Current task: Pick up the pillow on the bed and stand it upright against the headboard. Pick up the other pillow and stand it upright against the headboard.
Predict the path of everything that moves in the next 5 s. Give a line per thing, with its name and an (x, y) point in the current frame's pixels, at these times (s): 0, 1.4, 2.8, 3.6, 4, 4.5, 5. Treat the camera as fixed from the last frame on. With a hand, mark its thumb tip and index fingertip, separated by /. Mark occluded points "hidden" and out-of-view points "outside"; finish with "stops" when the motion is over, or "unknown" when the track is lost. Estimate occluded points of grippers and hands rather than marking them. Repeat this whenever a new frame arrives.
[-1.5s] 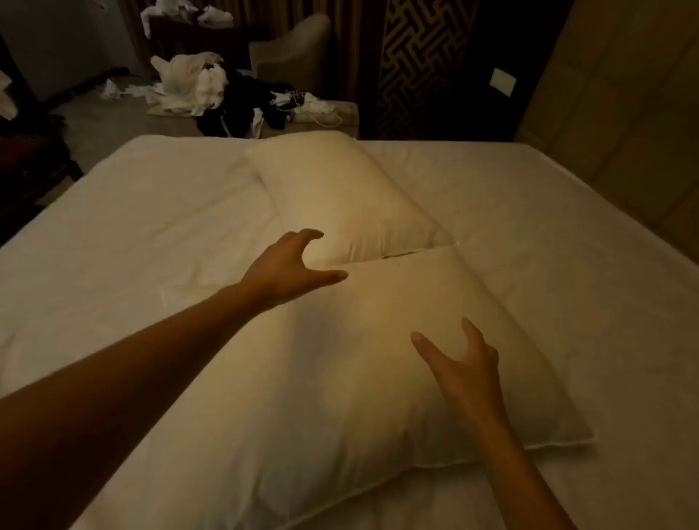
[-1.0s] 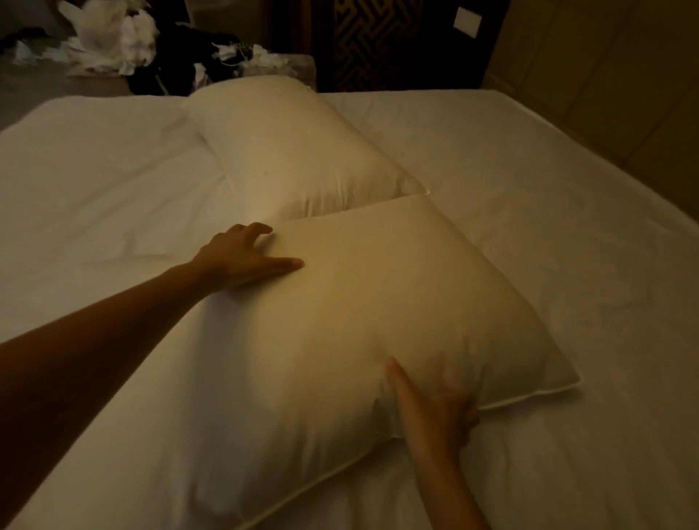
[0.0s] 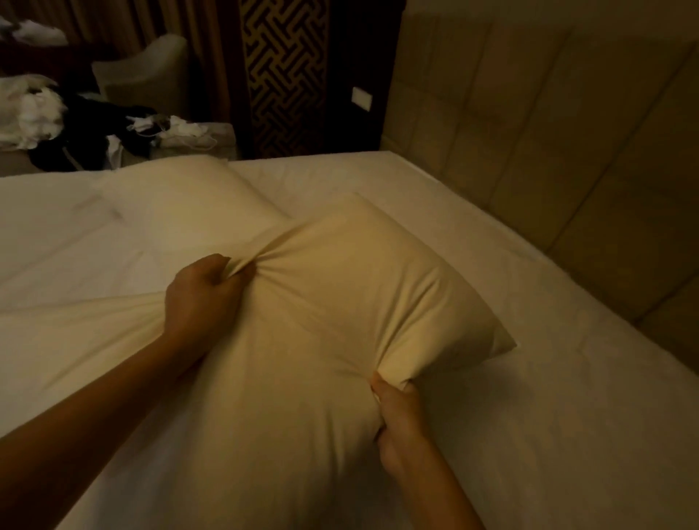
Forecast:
white pillow: (284, 366) outside outside outside outside stops
left hand: (250, 257)/(236, 285) outside outside outside outside outside (503, 116)/(483, 111)
right hand: (365, 377)/(365, 370) outside outside outside outside outside (533, 163)/(539, 141)

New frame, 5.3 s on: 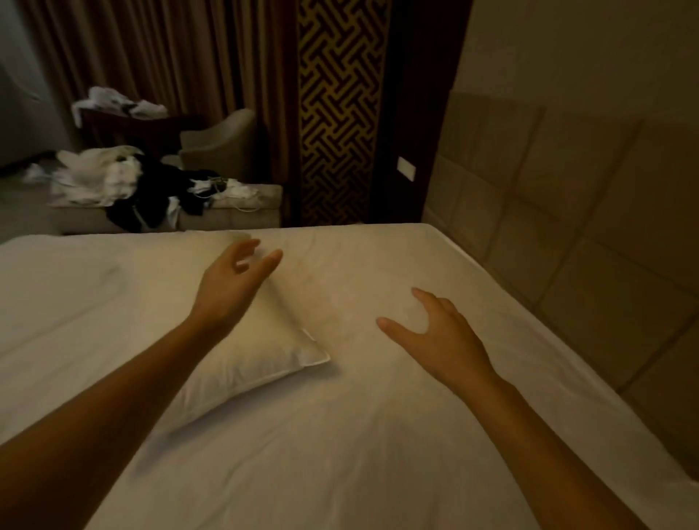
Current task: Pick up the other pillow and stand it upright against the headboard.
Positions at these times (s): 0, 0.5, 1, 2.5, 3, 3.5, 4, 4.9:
white pillow: (213, 317) (213, 317) (213, 317) (333, 228) (541, 236) (634, 293) (650, 348) (691, 350)
left hand: (277, 247)/(261, 233) (150, 236)/(135, 233) (157, 281)/(134, 284) (313, 185)/(301, 171) (505, 192)/(504, 163) (572, 259)/(565, 240) (589, 318)/(583, 310) (620, 312)/(608, 305)
right hand: (377, 316)/(411, 279) (244, 259)/(278, 235) (227, 285)/(254, 272) (397, 230)/(398, 232) unknown

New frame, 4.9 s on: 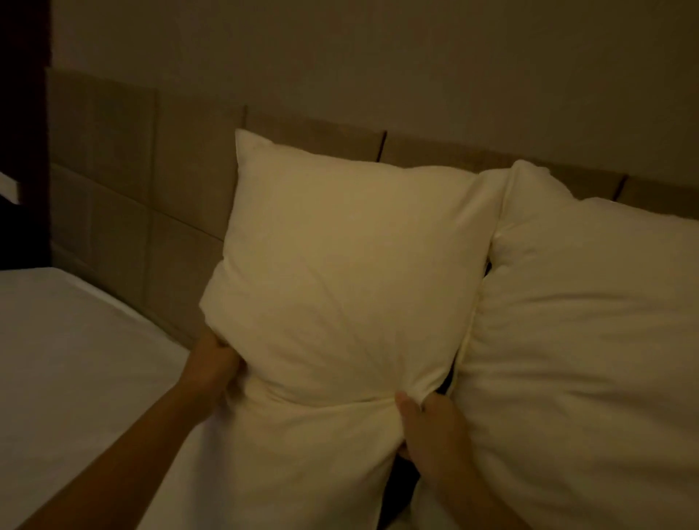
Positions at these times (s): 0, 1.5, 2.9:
white pillow: (328, 366) (319, 327) (324, 342)
left hand: (251, 342)/(243, 334) (266, 430)/(178, 382) (200, 414)/(152, 392)
right hand: (396, 389)/(399, 423) (330, 197)/(356, 151) (346, 289)/(357, 231)

